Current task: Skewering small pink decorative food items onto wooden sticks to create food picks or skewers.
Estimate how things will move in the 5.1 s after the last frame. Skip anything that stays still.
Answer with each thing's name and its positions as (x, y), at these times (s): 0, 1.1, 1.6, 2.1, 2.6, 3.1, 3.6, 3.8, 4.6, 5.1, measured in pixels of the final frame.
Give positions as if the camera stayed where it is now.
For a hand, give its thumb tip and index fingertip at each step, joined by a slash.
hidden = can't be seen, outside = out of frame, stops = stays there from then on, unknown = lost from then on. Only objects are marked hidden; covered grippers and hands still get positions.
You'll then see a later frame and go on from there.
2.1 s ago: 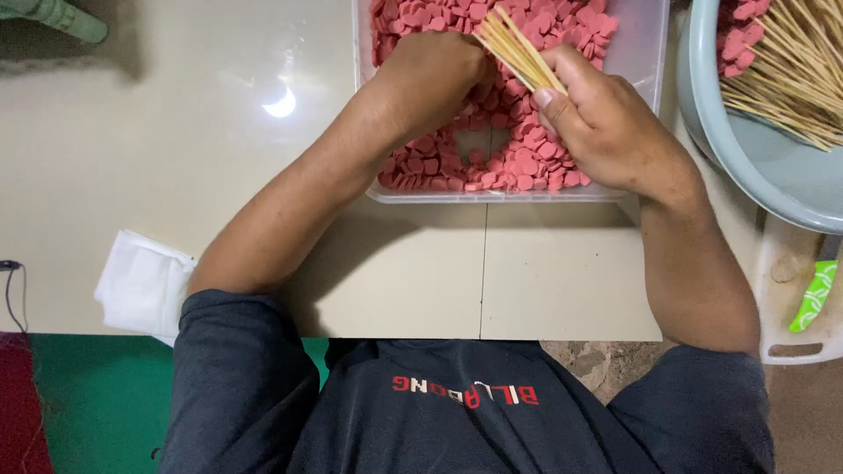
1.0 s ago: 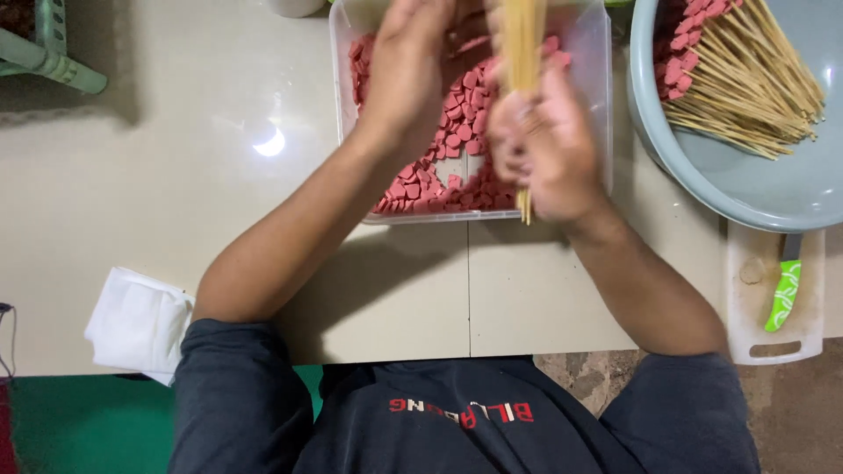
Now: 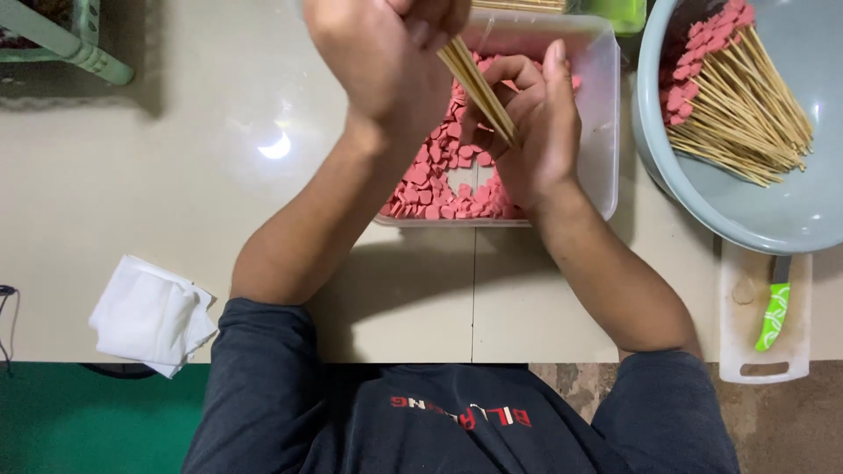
bundle of wooden skewers: (464, 68) (494, 47) (470, 105) (493, 92) (483, 87) (564, 64) (558, 70) (530, 84) (544, 94) (545, 95)
small pink food slice: hidden hidden hidden hidden hidden hidden outside (489, 3) stops
single wooden skewer: hidden hidden hidden hidden hidden hidden (540, 67) (534, 73) (521, 91) (520, 92)
left hand: outside/(390, 29) outside/(480, 18) unknown
right hand: (558, 44)/(488, 82) (495, 100)/(479, 85) (473, 126)/(478, 133) (491, 110)/(496, 128) (489, 111)/(483, 113) (551, 84)/(552, 88) (537, 84)/(542, 66) (509, 89)/(509, 51) (519, 102)/(516, 77) (517, 105)/(519, 76)

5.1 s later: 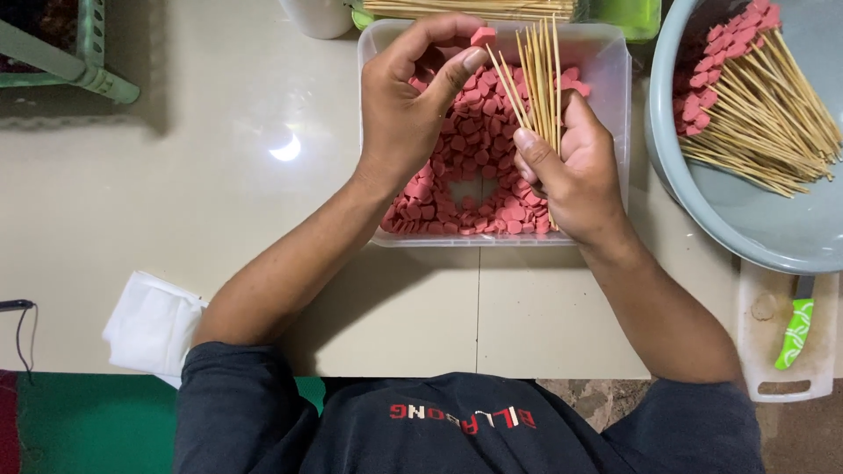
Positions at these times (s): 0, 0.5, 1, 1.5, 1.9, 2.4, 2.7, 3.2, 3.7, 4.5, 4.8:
bundle of wooden skewers: (548, 121) (548, 123) (548, 123) (548, 123) (548, 123) (548, 122) (549, 123) (552, 119) (547, 95) (478, 56) (479, 55)
small pink food slice: (482, 36) (484, 39) (486, 41) (492, 44) (495, 46) (497, 49) (497, 52) (498, 44) (459, 47) hidden hidden
left hand: (484, 51)/(484, 31) (487, 53)/(484, 35) (489, 58)/(486, 34) (487, 54)/(486, 41) (489, 58)/(491, 46) (489, 56)/(499, 48) (485, 58)/(500, 52) (465, 60)/(460, 36) (484, 197)/(468, 190) stops
right hand: (518, 132)/(520, 101) (516, 132)/(518, 107) (518, 130)/(519, 100) (524, 125)/(520, 112) (524, 124)/(520, 109) (524, 124)/(520, 107) (524, 123)/(520, 106) (533, 117)/(527, 115) (526, 97)/(524, 106) (460, 57)/(453, 52) (468, 58)/(458, 52)

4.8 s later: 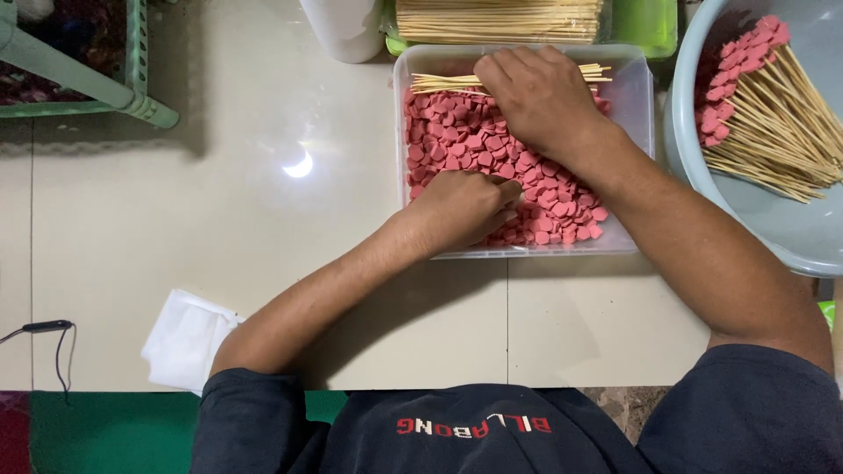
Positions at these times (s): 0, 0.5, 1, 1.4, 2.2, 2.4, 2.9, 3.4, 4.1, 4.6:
bundle of wooden skewers: (511, 79) (559, 76) (602, 141) (591, 155) (597, 151) (598, 151) (588, 151) (593, 156) stops
small pink food slice: hidden hidden hidden hidden hidden hidden (535, 127) (538, 101) stops
left hand: (515, 209)/(499, 200) (525, 205)/(498, 198) (498, 185)/(482, 188) (519, 188)/(511, 165) (493, 176)/(489, 170) (514, 190)/(506, 164) (537, 130)/(534, 126) (538, 108)/(539, 95) stops
right hand: (500, 82)/(490, 77) (562, 89)/(543, 66) (592, 115)/(576, 117) (572, 151)/(565, 159) (581, 150)/(571, 155) (580, 150)/(572, 149) (575, 157)/(562, 148) (571, 163)/(572, 148) stops

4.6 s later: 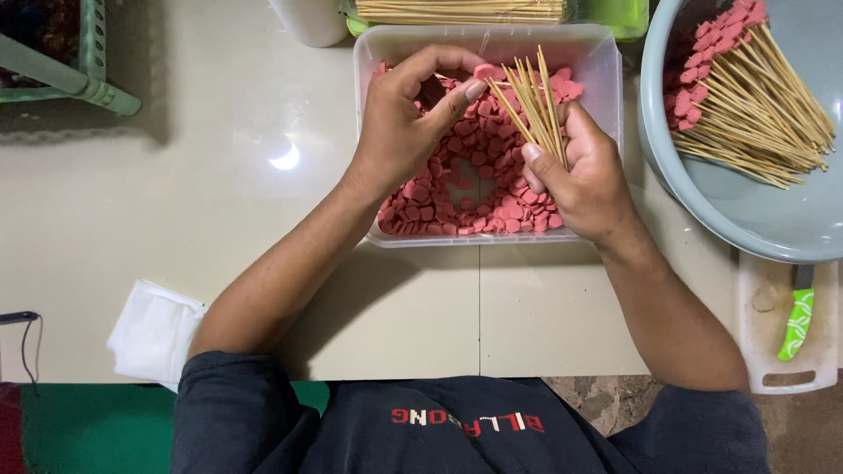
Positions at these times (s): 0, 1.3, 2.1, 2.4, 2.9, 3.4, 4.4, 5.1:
bundle of wooden skewers: (551, 137) (553, 134) (553, 136) (554, 140) (559, 123) (482, 44) (471, 46) outside
small pink food slice: (485, 72) (486, 75) (487, 80) (487, 85) (495, 75) (394, 47) (384, 54) (384, 54)
single wooden skewer: (532, 142) (534, 144) (534, 146) (534, 150) (542, 138) (476, 60) hidden (472, 71)
left hand: (483, 83)/(486, 68) (484, 91)/(485, 69) (474, 79)/(486, 66) (479, 84)/(486, 74) (465, 75)/(461, 80) (484, 186)/(481, 180) (472, 189)/(483, 173) (485, 184)/(469, 179)
right hand: (526, 144)/(525, 128) (532, 138)/(526, 123) (532, 138)/(527, 124) (529, 140)/(523, 124) (542, 125)/(532, 111) (489, 66)/(476, 39) (454, 50)/(463, 49) outside

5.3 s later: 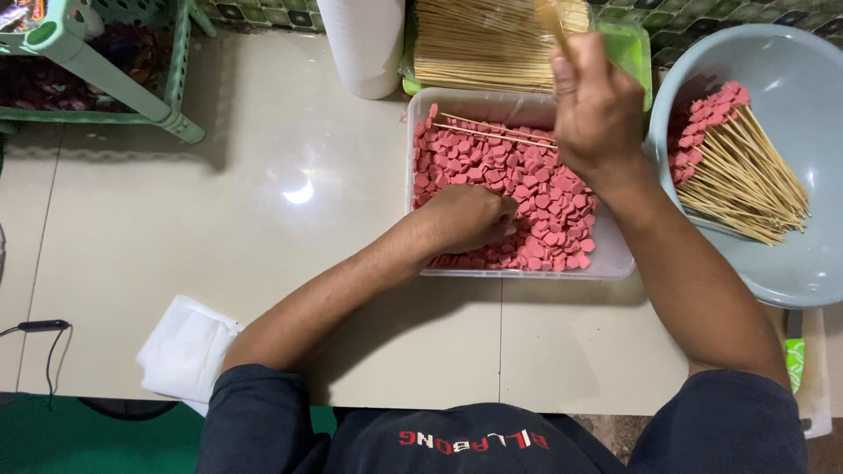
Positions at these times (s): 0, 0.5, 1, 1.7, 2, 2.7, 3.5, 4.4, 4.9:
bundle of wooden skewers: (569, 55) (593, 168) (563, 188) (559, 195) (564, 188) (561, 193) (566, 194) (574, 192) (576, 194)
left hand: (512, 226)/(496, 222) (520, 228)/(498, 223) (501, 227)/(515, 214) (484, 223)/(483, 229) (506, 228)/(487, 237) (511, 131)/(513, 127) (521, 136)/(520, 119) stops
right hand: (563, 54)/(562, 60) (578, 166)/(564, 171) (552, 195)/(537, 192) (548, 199)/(534, 200) (554, 194)/(539, 184) (550, 199)/(534, 190) (546, 198)/(540, 172) (555, 196)/(555, 179) (556, 199)/(554, 178)

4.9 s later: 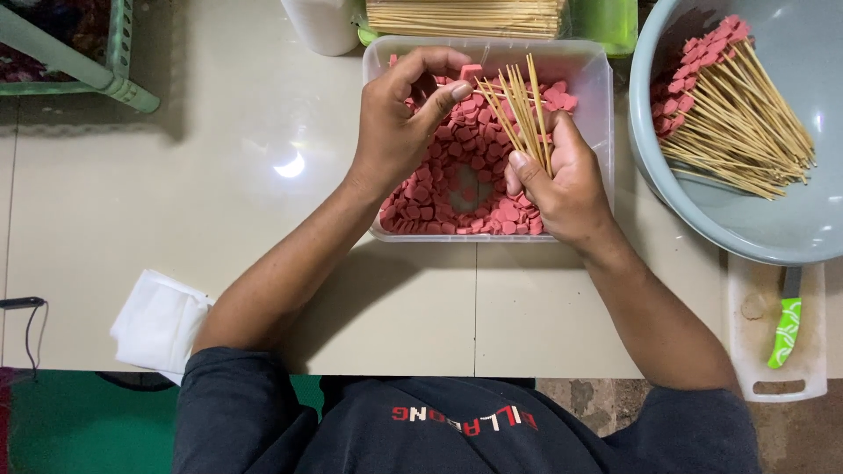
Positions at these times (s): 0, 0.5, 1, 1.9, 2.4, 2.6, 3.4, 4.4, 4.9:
bundle of wooden skewers: (536, 145) (535, 145) (535, 143) (536, 144) (536, 143) (535, 144) (534, 144) (478, 62) (471, 73)
small pink food slice: (472, 72) (470, 73) (472, 74) (477, 78) (480, 78) (479, 78) (481, 84) (394, 61) (394, 61)
single wooden skewer: (519, 147) (517, 148) (518, 148) (518, 150) (520, 148) (519, 149) (519, 150) (461, 76) hidden
left hand: (469, 83)/(465, 66) (470, 84)/(468, 67) (471, 87)/(470, 65) (470, 90)/(475, 70) (476, 93)/(479, 73) (475, 92)/(476, 77) (475, 95)/(481, 84) (473, 193)/(473, 183) (472, 191)/(472, 183)
right hand: (515, 152)/(513, 129) (511, 151)/(513, 135) (513, 150)/(513, 126) (514, 152)/(514, 138) (515, 152)/(513, 127) (515, 153)/(514, 132) (514, 151)/(515, 136) (472, 79)/(462, 61) (461, 79)/(459, 74)

